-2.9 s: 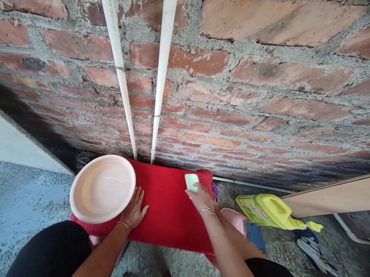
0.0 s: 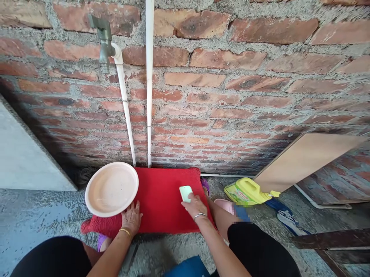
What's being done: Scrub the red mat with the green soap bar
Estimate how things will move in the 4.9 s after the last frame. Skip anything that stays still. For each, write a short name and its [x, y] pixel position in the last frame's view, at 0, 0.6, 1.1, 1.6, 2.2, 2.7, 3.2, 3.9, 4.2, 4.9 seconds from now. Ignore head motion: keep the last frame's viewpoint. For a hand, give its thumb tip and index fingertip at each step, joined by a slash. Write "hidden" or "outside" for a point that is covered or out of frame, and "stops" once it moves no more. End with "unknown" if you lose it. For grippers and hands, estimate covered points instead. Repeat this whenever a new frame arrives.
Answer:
pale green soap bar: [186, 195] [189, 198] [155, 206] [209, 211] [167, 216] [166, 211] [167, 206] [165, 191] [206, 196] [191, 188]
left hand: [138, 214]/[137, 202] [141, 221]/[140, 201] [136, 217]/[136, 203] [137, 215]/[138, 204] [132, 211]/[135, 209] [128, 212]/[130, 209] [135, 211]/[136, 209] [147, 208]/[144, 197] stops
right hand: [184, 202]/[186, 198] [187, 208]/[190, 202] [155, 218]/[157, 210] [202, 215]/[206, 212] [168, 231]/[170, 221] [164, 222]/[168, 216] [164, 218]/[167, 212] [163, 201]/[167, 195] [201, 201]/[205, 199] unknown

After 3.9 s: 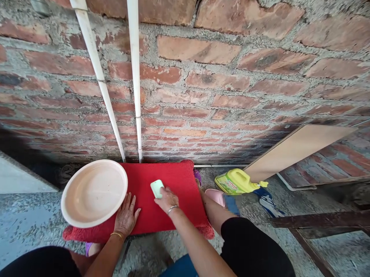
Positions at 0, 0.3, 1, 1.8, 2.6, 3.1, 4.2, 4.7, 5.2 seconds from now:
pale green soap bar: [158, 189] [201, 192] [185, 184] [170, 177] [141, 170] [196, 173] [184, 187] [144, 200] [163, 204]
left hand: [138, 208]/[135, 197] [138, 209]/[135, 197] [138, 208]/[135, 197] [139, 208]/[135, 197] [138, 209]/[135, 197] [138, 208]/[135, 196] [118, 217]/[117, 220] [118, 214]/[117, 218] [122, 212]/[123, 214]
right hand: [156, 200]/[160, 193] [196, 197]/[199, 195] unknown

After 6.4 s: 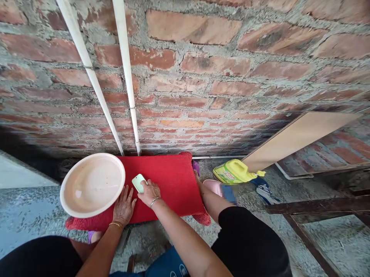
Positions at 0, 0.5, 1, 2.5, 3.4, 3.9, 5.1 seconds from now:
pale green soap bar: [139, 183] [191, 180] [133, 174] [189, 167] [171, 160] [160, 178] [154, 198]
right hand: [140, 193]/[140, 184] [189, 185]/[191, 180] [134, 184]/[135, 175] [185, 171]/[189, 168] [169, 166]/[172, 162] [158, 187]/[162, 180] [163, 203]/[158, 198]

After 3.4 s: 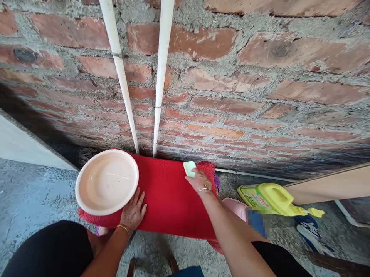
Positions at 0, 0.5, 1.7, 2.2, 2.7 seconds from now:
pale green soap bar: [190, 170] [175, 190] [165, 212] [165, 212] hidden
right hand: [186, 177]/[191, 172] [172, 200]/[177, 192] [176, 220]/[170, 212] [166, 220]/[166, 202] unknown

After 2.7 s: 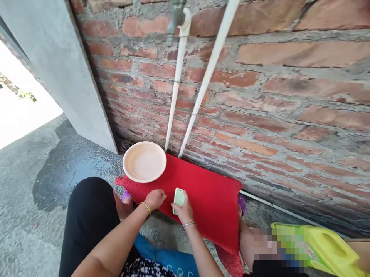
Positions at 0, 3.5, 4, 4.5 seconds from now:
left hand: [164, 196]/[164, 197] [155, 197]/[150, 186] stops

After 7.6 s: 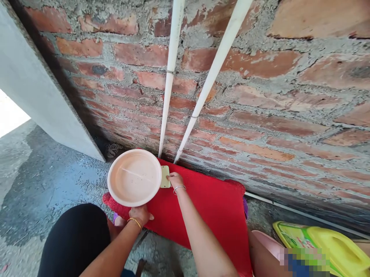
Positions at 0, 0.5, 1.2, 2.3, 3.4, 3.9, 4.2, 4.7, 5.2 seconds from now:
pale green soap bar: [165, 176] [164, 172] [246, 208] [188, 202] [200, 223] [198, 238] [241, 263] [170, 207] [217, 225]
right hand: [167, 176]/[168, 176] [161, 181]/[161, 177] [231, 209]/[238, 206] [184, 210]/[187, 204] [194, 234]/[199, 228] [194, 252]/[198, 247] [233, 275]/[236, 271] [168, 220]/[171, 214] [207, 229]/[212, 232]

